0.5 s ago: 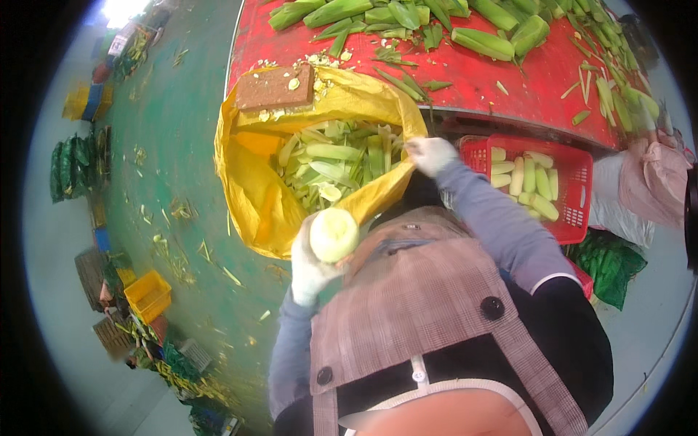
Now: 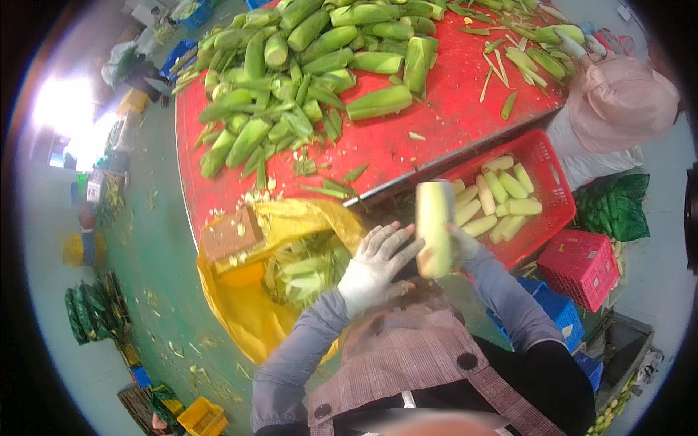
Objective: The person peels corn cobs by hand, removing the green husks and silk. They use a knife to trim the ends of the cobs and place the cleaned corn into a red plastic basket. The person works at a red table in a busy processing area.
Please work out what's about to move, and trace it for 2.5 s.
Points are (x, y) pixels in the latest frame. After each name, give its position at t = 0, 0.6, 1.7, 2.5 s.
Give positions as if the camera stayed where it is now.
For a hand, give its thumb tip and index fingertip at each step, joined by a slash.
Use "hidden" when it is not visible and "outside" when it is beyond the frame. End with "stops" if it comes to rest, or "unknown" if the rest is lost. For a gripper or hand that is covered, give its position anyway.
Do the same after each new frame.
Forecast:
corn cob with green husk: (378, 102) (378, 102) (301, 306) (341, 303)
small knife: hidden hidden (295, 312) (276, 297)
left hand: (404, 283)/(415, 242) (396, 191)/(394, 182) (271, 317)/(279, 299) (302, 313)/(315, 294)
right hand: (447, 222)/(427, 227) (438, 160)/(444, 149) (315, 312)/(292, 297) (301, 298)/(280, 284)

